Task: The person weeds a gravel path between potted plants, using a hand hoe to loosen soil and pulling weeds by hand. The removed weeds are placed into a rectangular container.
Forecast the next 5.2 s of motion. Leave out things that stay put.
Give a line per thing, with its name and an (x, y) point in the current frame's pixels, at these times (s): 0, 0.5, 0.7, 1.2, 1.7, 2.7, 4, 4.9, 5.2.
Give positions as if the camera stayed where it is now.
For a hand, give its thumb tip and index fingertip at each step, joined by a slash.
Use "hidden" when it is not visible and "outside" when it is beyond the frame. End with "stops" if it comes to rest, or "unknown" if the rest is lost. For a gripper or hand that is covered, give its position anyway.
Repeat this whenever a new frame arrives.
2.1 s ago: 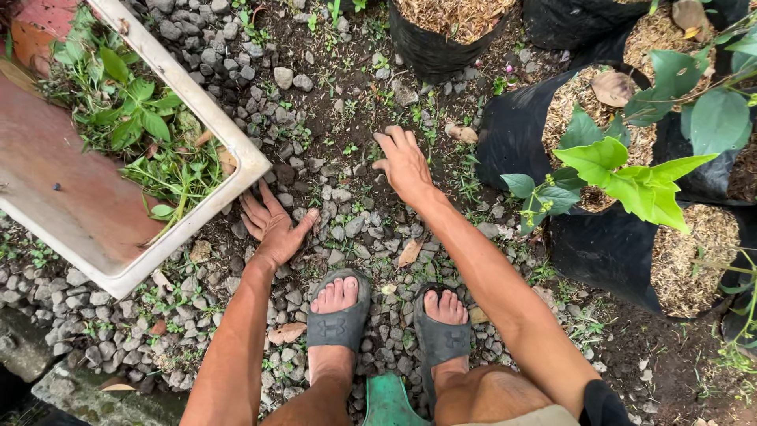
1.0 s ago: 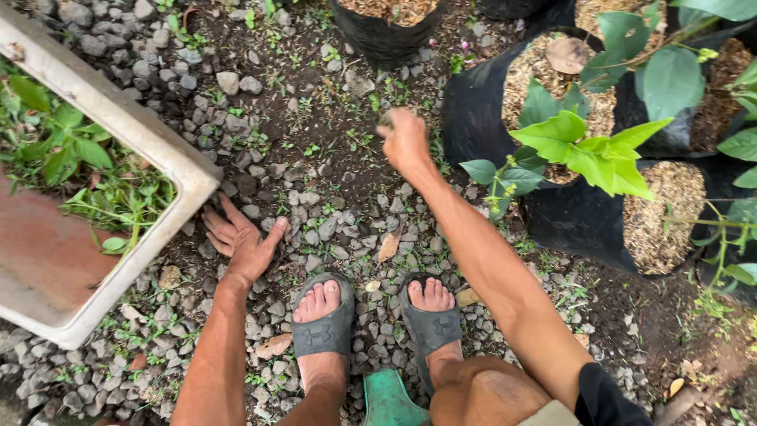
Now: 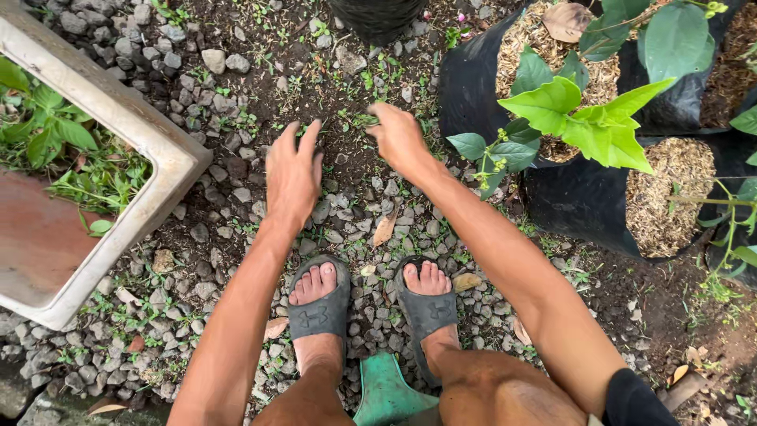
broad brown dry leaf: (532, 269) (532, 269) (532, 269) (532, 269) (532, 269) (532, 269) (459, 293) outside (79, 150)
bunch of small green weeds: (371, 116) (367, 136) (271, 121) hidden hidden hidden hidden hidden hidden
tuft of long grass weeds: hidden hidden hidden (574, 296) (574, 296) (553, 283) hidden hidden outside
left hand: (317, 157)/(312, 125) (293, 168)/(306, 156) (287, 218)/(285, 202) (356, 236)/(352, 197) (360, 250)/(371, 208) (484, 298)/(511, 293) (436, 291)/(454, 276) (188, 153)/(176, 140) (253, 334)/(254, 292)
right hand: (366, 125)/(362, 104) (359, 138)/(356, 128) (285, 163)/(277, 104) (455, 223)/(465, 205) (513, 289)/(524, 279) (553, 301)/(558, 297) (498, 314)/(500, 303) unknown

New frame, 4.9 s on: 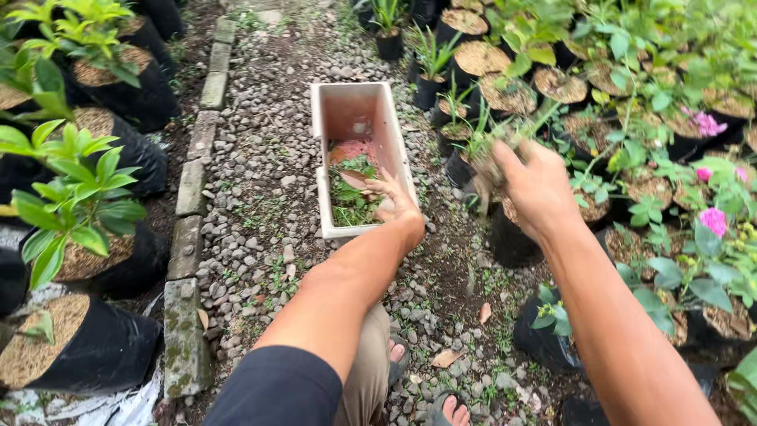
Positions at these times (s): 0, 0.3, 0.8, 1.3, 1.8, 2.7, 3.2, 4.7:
broad brown dry leaf: (354, 180) (358, 211) stops
tuft of long grass weeds: (497, 144) (338, 165) hidden hidden hidden hidden hidden hidden
left hand: (406, 235)/(403, 229) (426, 277)/(424, 274) (461, 300)/(458, 297) (479, 322)/(482, 319) (444, 361)/(446, 344) (436, 417)/(446, 389) (448, 375)/(469, 365) unknown
right hand: (494, 150)/(493, 149) (446, 170)/(453, 151) (513, 345)/(513, 340) outside/(486, 422) outside/(481, 422) outside (488, 421)/(498, 417) (490, 391)/(503, 389)

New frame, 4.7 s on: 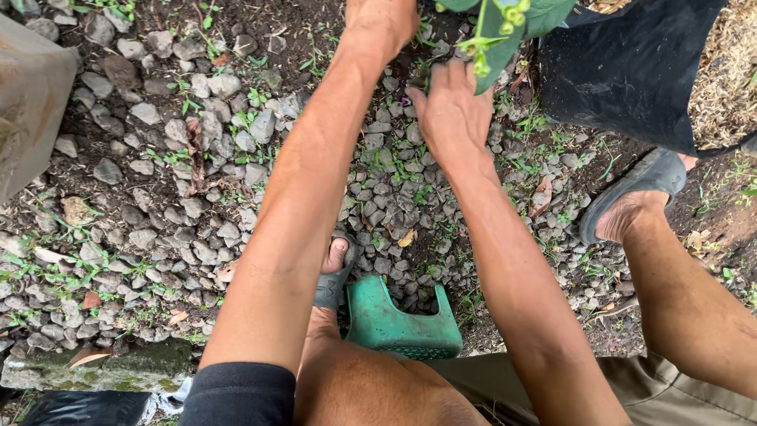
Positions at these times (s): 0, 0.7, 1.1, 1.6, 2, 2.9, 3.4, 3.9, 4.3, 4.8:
small leafy weed clump: hidden (428, 82) (429, 118) hidden hidden hidden hidden hidden hidden hidden
green weed tuft with roots: hidden hidden hidden hidden hidden hidden (50, 210) (40, 253) hidden hidden
right hand: (423, 89)/(437, 70) (419, 88)/(432, 83) (423, 119)/(414, 128) (269, 123)/(257, 59) (382, 178)/(385, 169) (325, 168)/(319, 141) (383, 167)/(371, 152) (189, 239)/(159, 201) (280, 185)/(230, 100) (392, 200)/(365, 128)

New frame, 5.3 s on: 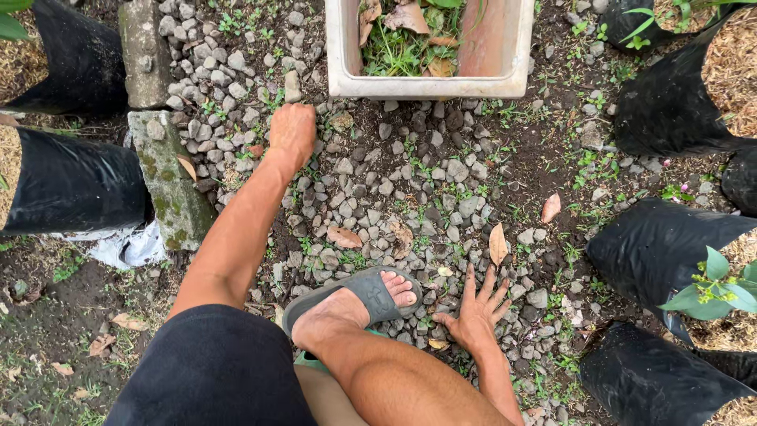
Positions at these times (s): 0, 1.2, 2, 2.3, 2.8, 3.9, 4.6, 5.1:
narrow tan dry leaf: (498, 244) (498, 244) (498, 244) (498, 244) (498, 244) (528, 179) (441, 43) hidden
right hand: (433, 320)/(472, 266) (431, 319)/(472, 263) (428, 321)/(470, 266) (428, 321)/(470, 266) (419, 268)/(444, 240) (506, 195)/(515, 183) (467, 302)/(498, 280) (456, 293)/(495, 274)

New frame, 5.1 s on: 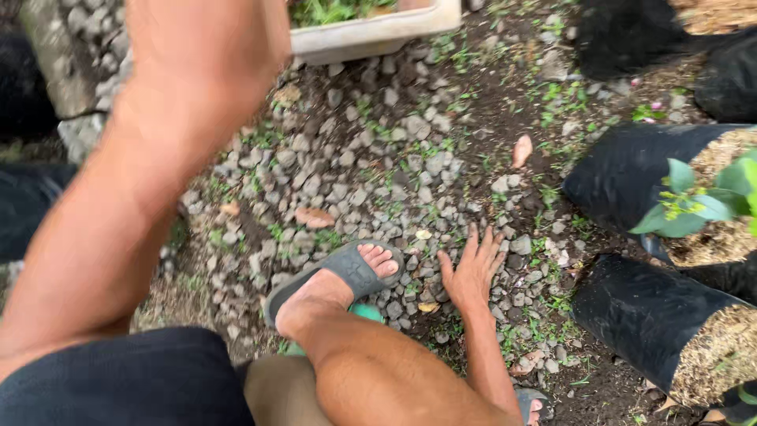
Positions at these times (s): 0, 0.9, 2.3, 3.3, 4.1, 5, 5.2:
thin green weed sprigs: hidden (427, 126) (427, 126) (426, 149) (415, 138) (428, 130) (423, 128)
left hand: (300, 21)/outside (414, 191)/(420, 160) (397, 172)/(414, 160) (391, 161)/(390, 164) (383, 152)/(386, 134) (413, 118)/(413, 123) (403, 129)/(402, 137)

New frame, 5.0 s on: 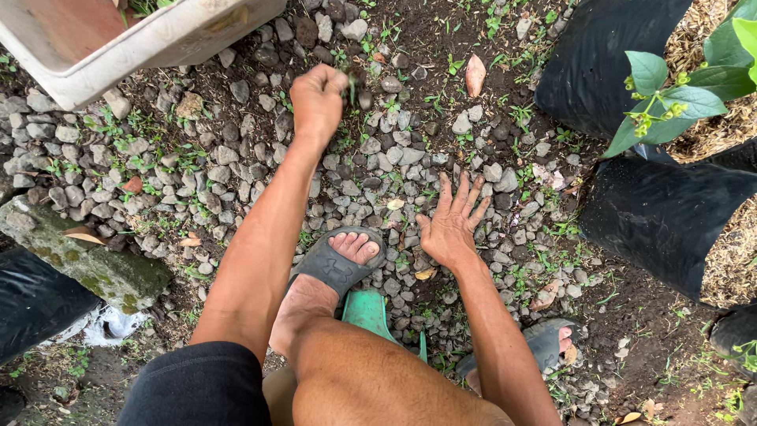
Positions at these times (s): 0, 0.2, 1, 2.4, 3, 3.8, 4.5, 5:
left hand: (342, 73)/(344, 79) (334, 92)/(337, 101) (309, 94)/(313, 85) (265, 81)/(264, 55) (371, 162)/(372, 151) (411, 220)/(429, 193) (461, 205)/(486, 163) (569, 226)/(604, 214)
right hand: (418, 217)/(447, 176) (419, 217)/(447, 177) (418, 218)/(447, 176) (415, 213)/(445, 169) (396, 201)/(401, 165) (421, 236)/(450, 198) (452, 235)/(469, 202) (609, 346)/(625, 323)

